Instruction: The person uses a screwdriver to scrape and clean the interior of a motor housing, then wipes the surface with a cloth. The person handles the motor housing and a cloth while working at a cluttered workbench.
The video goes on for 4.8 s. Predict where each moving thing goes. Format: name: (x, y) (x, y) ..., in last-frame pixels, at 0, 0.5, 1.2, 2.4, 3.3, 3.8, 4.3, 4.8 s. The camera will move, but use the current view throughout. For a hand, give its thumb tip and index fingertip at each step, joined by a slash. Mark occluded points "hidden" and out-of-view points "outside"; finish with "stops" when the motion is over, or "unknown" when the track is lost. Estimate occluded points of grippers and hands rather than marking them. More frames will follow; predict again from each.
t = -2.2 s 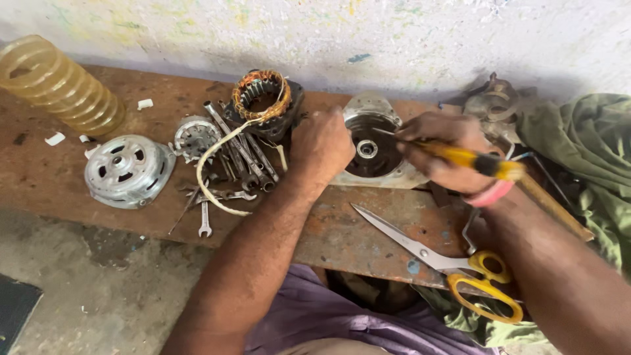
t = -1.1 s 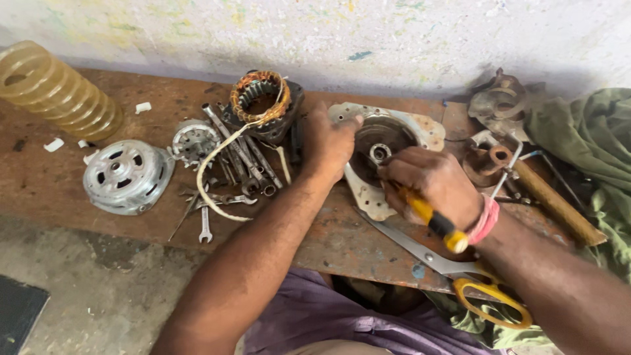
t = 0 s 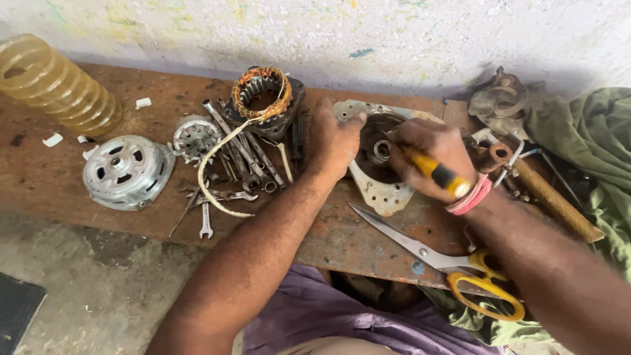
yellow-handled screwdriver: (424, 163) (422, 178) (429, 165) (427, 161) (438, 166) (439, 167) (441, 143) (440, 169)
right hand: (392, 150)/(390, 149) (388, 158)/(382, 160) (397, 145)/(393, 145) (395, 142)/(392, 142) (392, 172)/(390, 175) (398, 174)/(395, 176) (402, 139)/(403, 138) (400, 162)/(398, 160)

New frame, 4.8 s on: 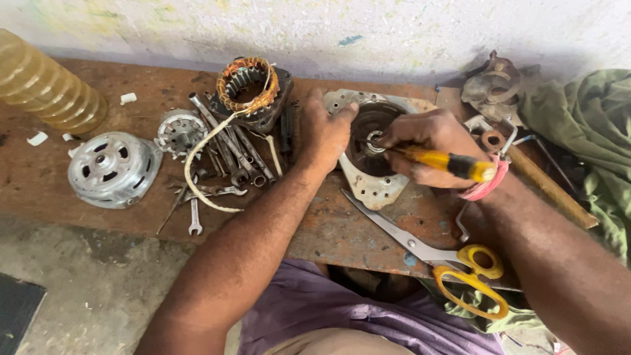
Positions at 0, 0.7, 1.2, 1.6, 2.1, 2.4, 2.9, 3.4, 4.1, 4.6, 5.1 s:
yellow-handled screwdriver: (430, 158) (427, 159) (422, 164) (429, 159) (426, 153) (422, 157) (430, 158) (432, 161) (429, 160) (495, 119) (490, 128)
left hand: (352, 105)/(334, 95) (354, 105)/(336, 95) (351, 106)/(332, 98) (353, 107)/(334, 99) (353, 106)/(331, 94) (353, 105)/(335, 96) (354, 108)/(338, 98) (353, 104)/(335, 93) (355, 104)/(339, 94) (348, 90)/(355, 94) (363, 132)/(355, 141)
right hand: (390, 152)/(387, 149) (386, 153)/(382, 157) (388, 159)/(379, 161) (379, 164)/(374, 159) (385, 156)/(381, 161) (382, 158)/(379, 156) (387, 149)/(389, 153) (387, 167)/(381, 163) (386, 163)/(383, 161) (443, 123)/(437, 113) (433, 135)/(427, 126)

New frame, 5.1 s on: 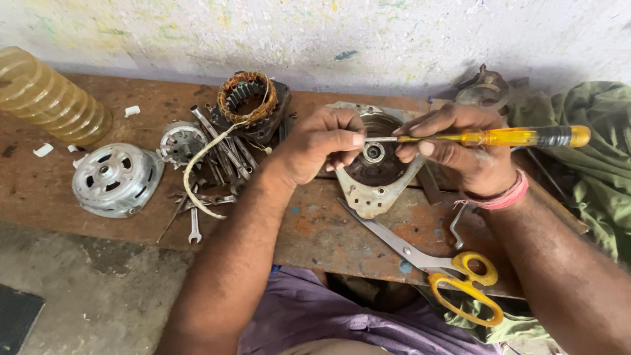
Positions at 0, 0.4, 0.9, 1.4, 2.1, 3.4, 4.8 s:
yellow-handled screwdriver: (478, 137) (479, 132) (448, 152) (448, 156) (447, 153) (426, 178) (419, 183)
left hand: (357, 141)/(350, 150) (301, 115)/(301, 109) (316, 114)/(300, 80) (348, 127)/(323, 110) (355, 141)/(346, 135) (347, 140)/(336, 126) (345, 139)/(334, 127)
right hand: (424, 144)/(419, 134) (426, 135)/(431, 137) (400, 153)/(398, 143) (399, 153)/(398, 144) (403, 152)/(406, 147) (390, 171)/(385, 162) (386, 182)/(387, 175)

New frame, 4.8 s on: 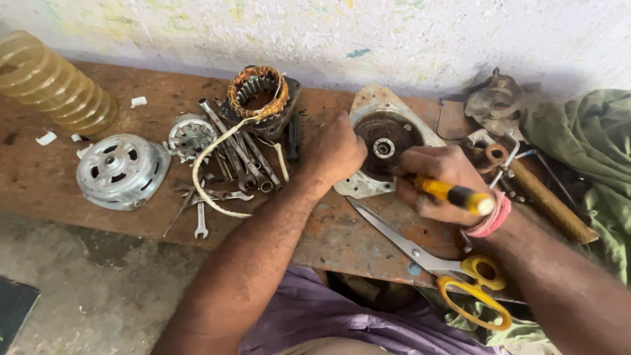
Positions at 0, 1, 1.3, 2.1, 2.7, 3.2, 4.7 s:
yellow-handled screwdriver: (434, 187) (439, 188) (431, 193) (432, 193) (447, 174) (446, 178) (432, 188)
right hand: (400, 185)/(401, 178) (395, 180)/(395, 175) (391, 177)/(389, 175) (397, 181)/(391, 172) (405, 177)/(400, 167) (404, 173)/(404, 173) (398, 177)/(396, 174)

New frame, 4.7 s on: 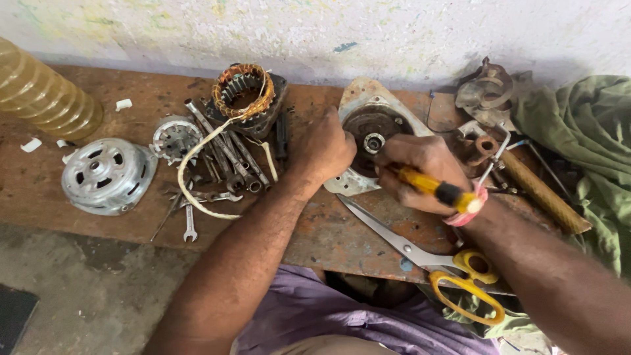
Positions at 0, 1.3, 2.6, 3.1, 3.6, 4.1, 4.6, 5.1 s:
yellow-handled screwdriver: (420, 181) (431, 187) (405, 171) (434, 149) (459, 148) (441, 146) (405, 154) (406, 169)
left hand: (348, 136)/(334, 118) (349, 134)/(336, 119) (346, 108)/(346, 129) (348, 110)/(336, 105) (349, 109)/(334, 48) (352, 117)/(331, 97) (346, 118)/(343, 122) (346, 117)/(339, 115)
right hand: (386, 171)/(384, 168) (392, 183)/(387, 176) (371, 160)/(370, 155) (394, 134)/(395, 128) (416, 130)/(418, 125) (401, 133)/(403, 126) (375, 135)/(371, 135) (376, 153)/(371, 150)

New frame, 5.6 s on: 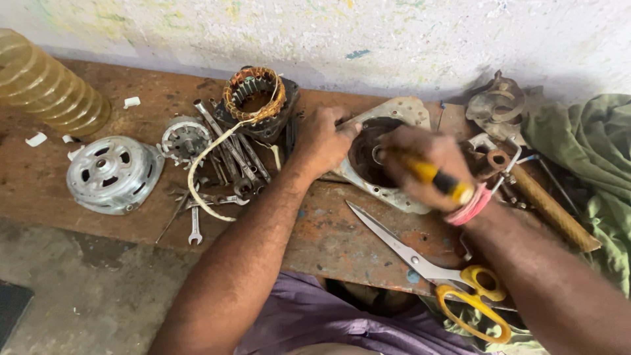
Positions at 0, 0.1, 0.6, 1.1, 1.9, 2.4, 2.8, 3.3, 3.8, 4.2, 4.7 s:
yellow-handled screwdriver: (420, 168) (412, 181) (420, 170) (429, 162) (432, 172) (430, 176) (428, 177) (420, 177) (422, 170) (419, 190) (428, 175)
right hand: (387, 149)/(381, 147) (383, 167)/(377, 157) (391, 162)/(383, 151) (396, 150)/(390, 150) (386, 181)/(378, 177) (388, 184)/(378, 181) (387, 187)/(374, 177) (384, 169)/(381, 169) (387, 160)/(380, 149) (382, 181)/(377, 170) (397, 164)/(391, 152)

